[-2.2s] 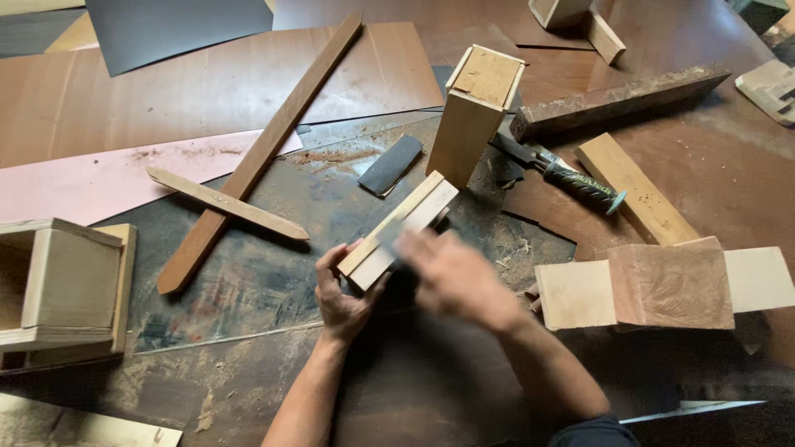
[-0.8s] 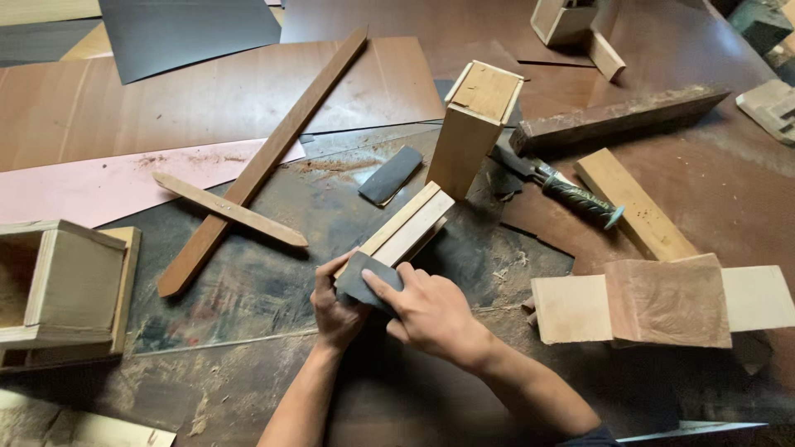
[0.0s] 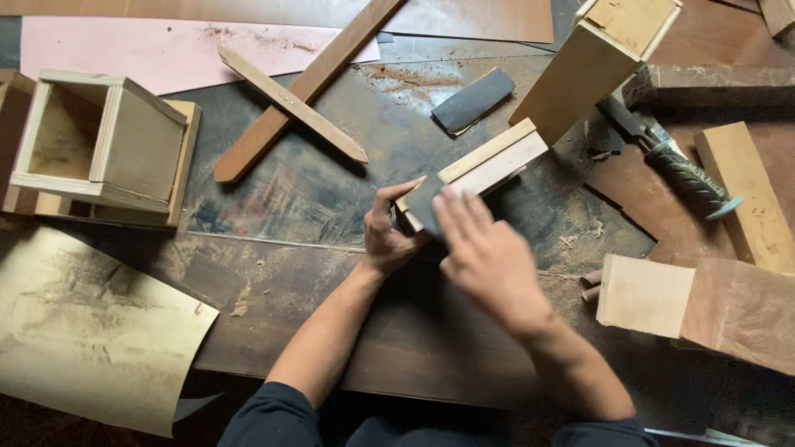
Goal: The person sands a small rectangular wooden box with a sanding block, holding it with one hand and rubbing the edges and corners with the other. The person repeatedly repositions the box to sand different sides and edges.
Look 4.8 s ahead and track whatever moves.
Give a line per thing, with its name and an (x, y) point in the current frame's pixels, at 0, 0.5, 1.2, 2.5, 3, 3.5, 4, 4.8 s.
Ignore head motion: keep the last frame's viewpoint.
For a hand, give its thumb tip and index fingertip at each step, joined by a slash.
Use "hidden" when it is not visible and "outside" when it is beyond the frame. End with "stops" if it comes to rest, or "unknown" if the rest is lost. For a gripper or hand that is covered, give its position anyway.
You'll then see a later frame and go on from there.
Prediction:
dark gray sanding block: (430, 205) (427, 206) (406, 221) (468, 187) (476, 190) (451, 209) (427, 226) (462, 210)
right hand: (455, 251)/(448, 194) (468, 243)/(432, 200) (462, 249)/(419, 216) (495, 233)/(455, 192) (498, 235)/(464, 191) (480, 246)/(452, 205) (466, 258)/(434, 219) (464, 244)/(459, 204)

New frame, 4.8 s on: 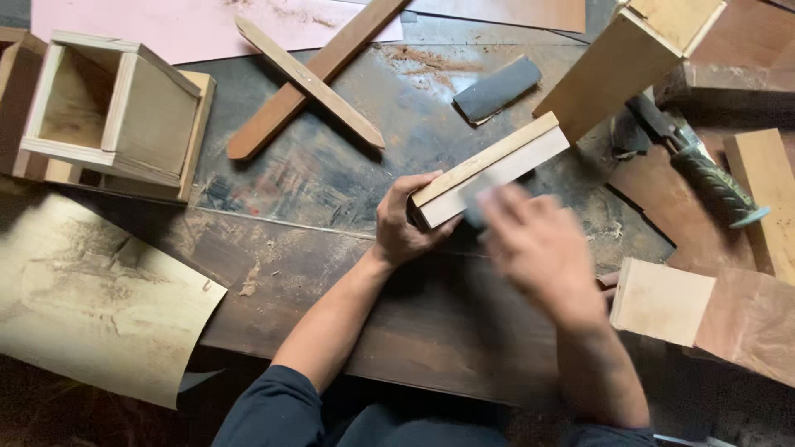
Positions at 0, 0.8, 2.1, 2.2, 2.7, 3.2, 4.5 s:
small narrow wooden box: (489, 170) (488, 172) (479, 169) (473, 168) (468, 172) stops
dark gray sanding block: (482, 202) (520, 176) (534, 172) (530, 171) (496, 187) (532, 178) (501, 187)
left hand: (459, 210)/(427, 172) (456, 210)/(428, 174) (462, 192)/(436, 151) (476, 195)/(452, 148) (473, 198)/(472, 149) stops
right hand: (481, 238)/(479, 196) (506, 215)/(515, 176) (523, 204)/(537, 165) (516, 206)/(528, 167) (498, 225)/(503, 184) (514, 216)/(524, 176) (505, 223)/(512, 184)

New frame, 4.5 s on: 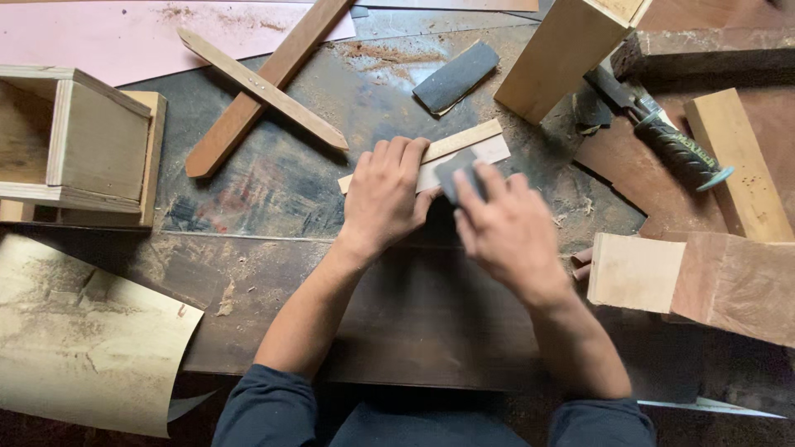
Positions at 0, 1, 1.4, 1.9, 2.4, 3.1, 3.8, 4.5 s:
dark gray sanding block: (460, 176) (497, 160) (476, 169) (495, 164) (482, 150) (464, 158) (452, 163) (450, 169)
right hand: (468, 212)/(470, 172) (486, 200)/(490, 159) (482, 202)/(483, 164) (490, 203)/(493, 164) (473, 193)/(474, 148) (462, 196)/(464, 155) (460, 197)/(461, 158) (459, 202)/(459, 161)

